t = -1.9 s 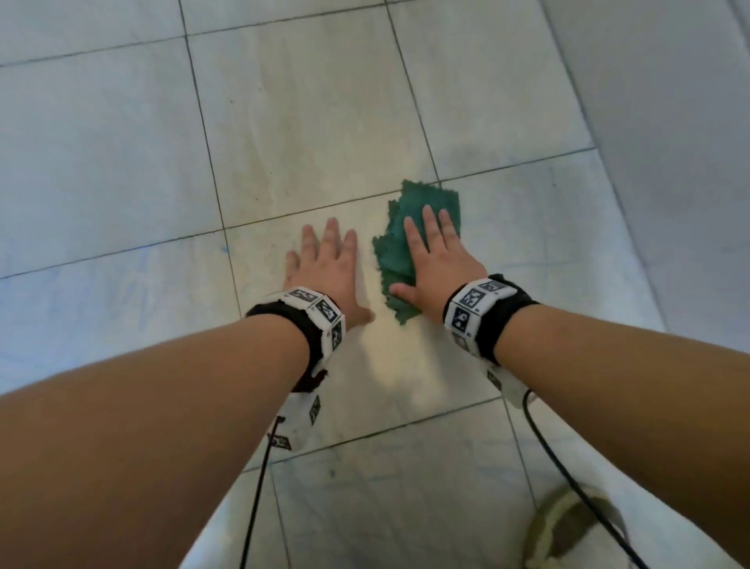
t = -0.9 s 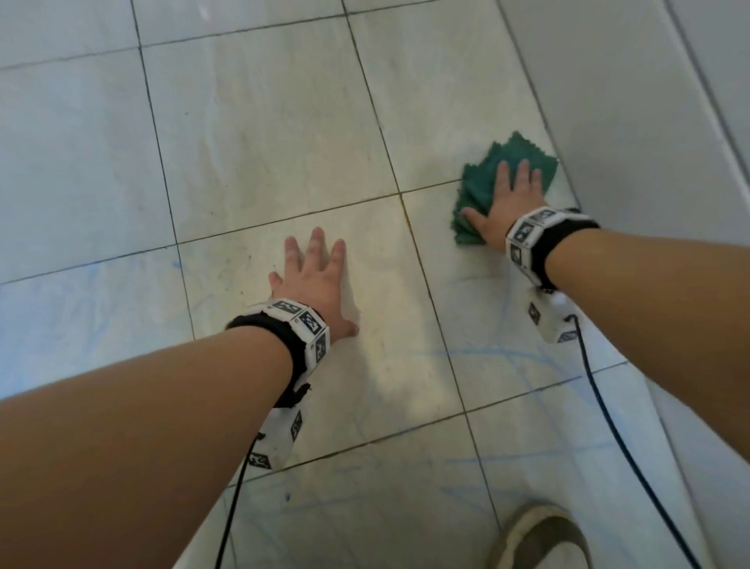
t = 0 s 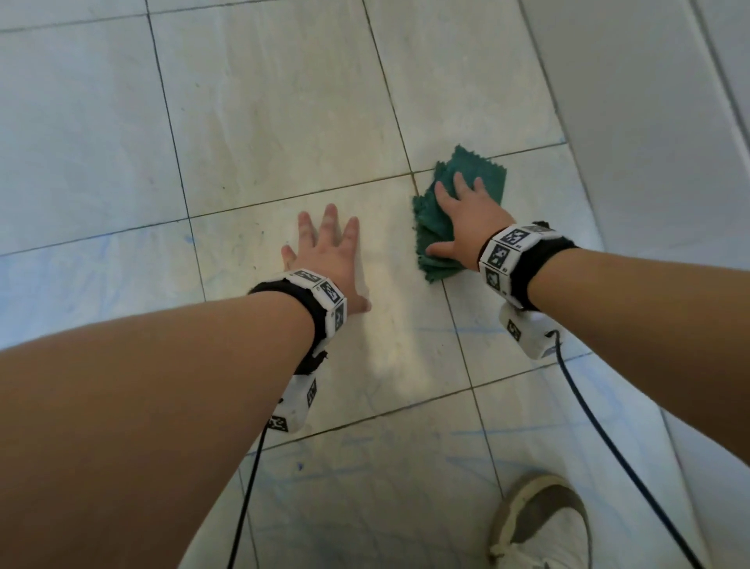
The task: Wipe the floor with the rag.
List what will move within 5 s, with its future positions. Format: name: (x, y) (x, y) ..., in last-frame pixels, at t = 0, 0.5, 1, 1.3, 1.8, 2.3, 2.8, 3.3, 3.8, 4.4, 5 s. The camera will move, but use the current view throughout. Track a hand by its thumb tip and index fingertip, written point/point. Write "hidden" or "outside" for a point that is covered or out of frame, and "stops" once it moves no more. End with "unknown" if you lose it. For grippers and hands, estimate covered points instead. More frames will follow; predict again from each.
green rag: (457, 209) (518, 188) (456, 237) (522, 260) (517, 236) (438, 312) (573, 276) (569, 262) (534, 144) (426, 309) (468, 332)
left hand: (368, 306)/(351, 218) (369, 304)/(354, 216) (367, 305)/(353, 216) (368, 304)/(354, 217) (368, 304)/(356, 219) (371, 314)/(358, 229) (373, 313)/(358, 231) (373, 313)/(361, 228) (374, 311)/(363, 228) (379, 332)/(368, 249) (396, 358)/(399, 274)
right hand: (424, 251)/(438, 181) (478, 218)/(513, 155) (429, 281)/(443, 206) (482, 291)/(517, 228) (476, 267)/(514, 205) (406, 354)/(422, 276) (533, 300)/(577, 245) (532, 284)/(572, 226) (500, 170)/(535, 113) (408, 360)/(407, 280) (425, 368)/(458, 297)

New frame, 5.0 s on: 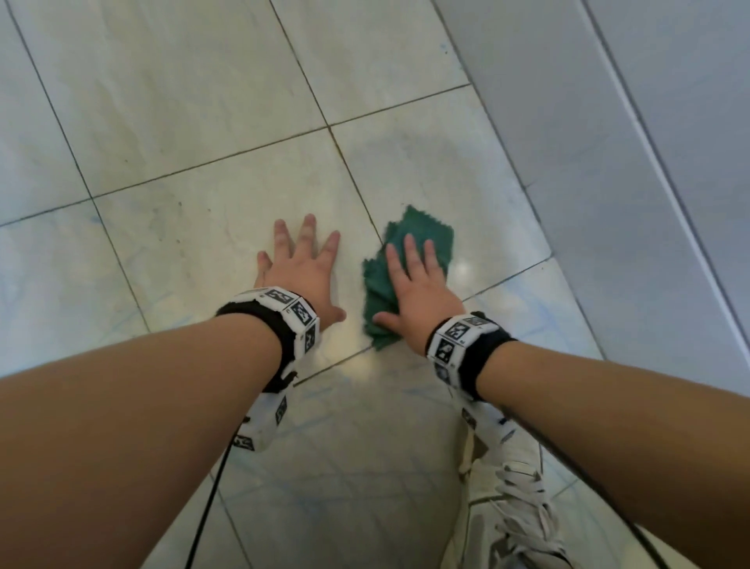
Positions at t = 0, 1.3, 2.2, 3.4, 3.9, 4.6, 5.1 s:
green rag: (407, 272) (412, 280) (428, 264) (289, 267) (65, 272) (178, 220) outside
left hand: (343, 309)/(332, 227) (337, 308)/(334, 225) (336, 308)/(333, 224) (325, 295)/(302, 233) (124, 275)/(56, 221) (225, 247)/(190, 176) (27, 331)/outside
right hand: (373, 314)/(393, 241) (364, 303)/(414, 252) (389, 298)/(418, 235) (326, 268)/(322, 210) (255, 294)/(250, 204) (270, 291)/(285, 179) (142, 348)/(89, 238)

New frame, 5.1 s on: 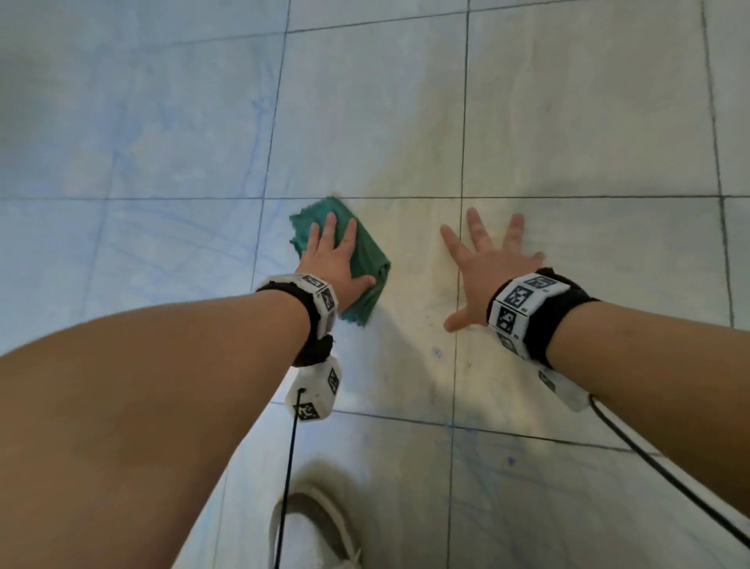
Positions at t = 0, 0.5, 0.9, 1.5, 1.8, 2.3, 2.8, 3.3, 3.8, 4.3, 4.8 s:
green rag: (340, 256) (409, 248) (301, 192) (291, 194) (321, 273) (273, 230) (399, 322) (456, 339) (442, 345) (380, 318) (371, 351)
left hand: (373, 277)/(351, 217) (437, 284)/(433, 217) (332, 211)/(308, 158) (323, 218)/(303, 163) (347, 302)/(340, 234) (309, 248)/(279, 198) (429, 362)/(421, 288) (488, 380)/(477, 303) (486, 386)/(465, 308) (403, 364)/(404, 289) (393, 403)/(396, 323)
right hand: (444, 331)/(445, 227) (437, 330)/(439, 221) (438, 331)/(439, 221) (432, 327)/(434, 215) (432, 328)/(433, 219) (431, 328)/(432, 221) (448, 341)/(440, 236) (522, 340)/(494, 239) (481, 366)/(463, 269) (452, 372)/(445, 263) (432, 375)/(432, 269)

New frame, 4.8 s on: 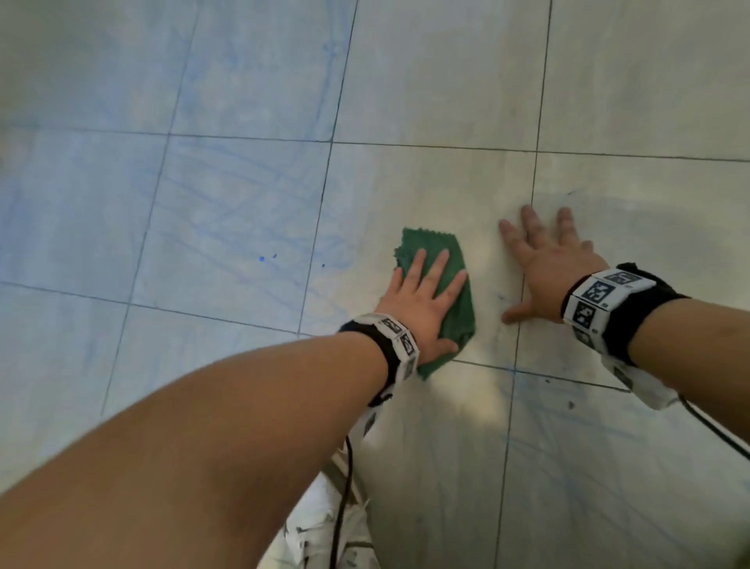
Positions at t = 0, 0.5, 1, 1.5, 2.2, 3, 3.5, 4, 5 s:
green rag: (434, 297) (343, 216) (337, 302) (349, 191) (358, 286) (369, 246) (412, 293) (434, 287) (430, 297)
left hand: (454, 348)/(460, 272) (379, 248)/(359, 182) (354, 352)/(363, 276) (384, 222)/(364, 157) (396, 322)/(372, 249) (393, 292)/(393, 214) (433, 348)/(437, 266) (459, 338)/(456, 254) (453, 347)/(453, 265)
right hand: (497, 322)/(504, 220) (485, 318)/(485, 212) (481, 316)/(482, 212) (478, 314)/(477, 207) (477, 314)/(476, 209) (480, 314)/(479, 213) (497, 308)/(488, 214) (528, 304)/(521, 207) (494, 325)/(481, 235)

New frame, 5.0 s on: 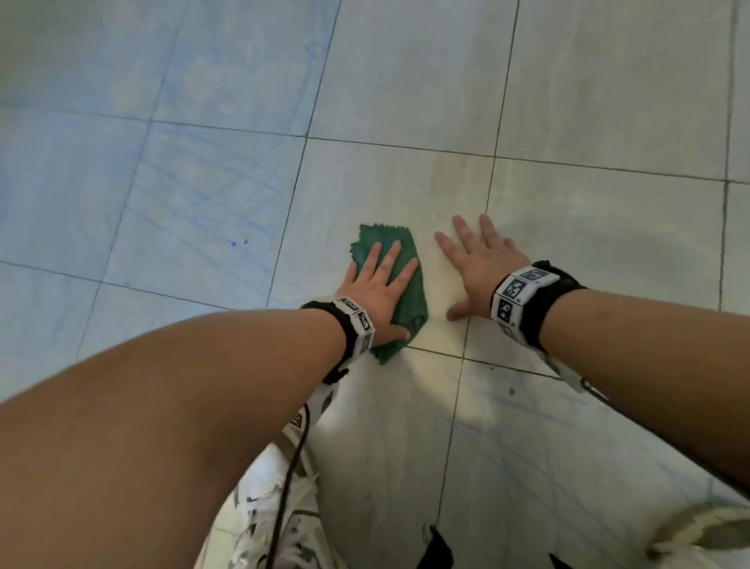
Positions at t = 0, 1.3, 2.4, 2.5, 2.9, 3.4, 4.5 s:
green rag: (390, 287) (455, 263) (592, 232) (592, 268) (534, 278) (609, 299) (619, 295)
left hand: (409, 335)/(413, 258) (449, 297)/(445, 211) (450, 291)/(456, 203) (450, 290)/(456, 204) (459, 303)/(463, 225) (476, 312)/(485, 246) unknown
right hand: (447, 316)/(440, 231) (456, 283)/(456, 216) (555, 246)/(600, 204) (552, 279)/(606, 240) (509, 298)/(540, 247) (584, 312)/(608, 258) unknown

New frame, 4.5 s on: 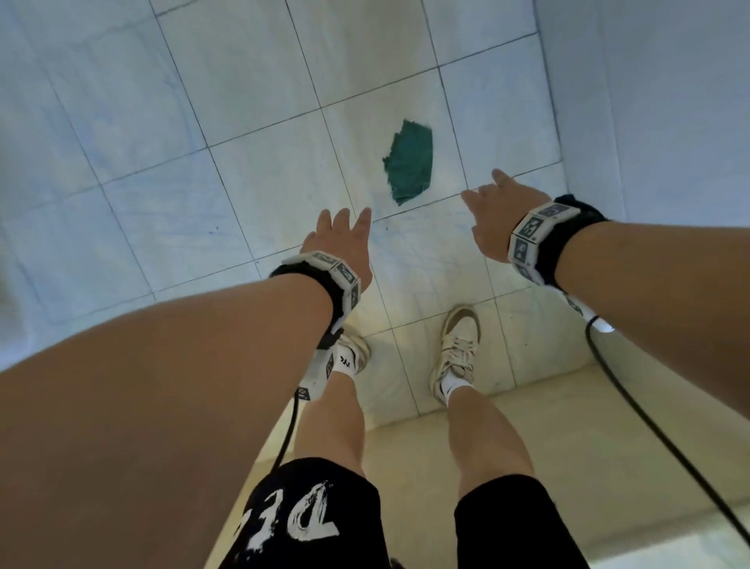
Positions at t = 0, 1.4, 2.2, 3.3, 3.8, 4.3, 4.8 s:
green rag: (409, 162) (409, 162) (409, 162) (409, 162) (417, 156) (502, 286) (502, 287)
left hand: (347, 260)/(360, 205) (380, 340)/(398, 289) (487, 229)/(515, 185) (445, 255)/(464, 228) (429, 191)/(434, 166) (486, 294)/(516, 287) (472, 272)/(516, 254)
right hand: (481, 221)/(470, 185) (535, 353)/(530, 308) (568, 314)/(587, 282) (488, 336)/(513, 317) (483, 266)/(503, 249) (504, 303)/(531, 292) (482, 287)/(509, 277)

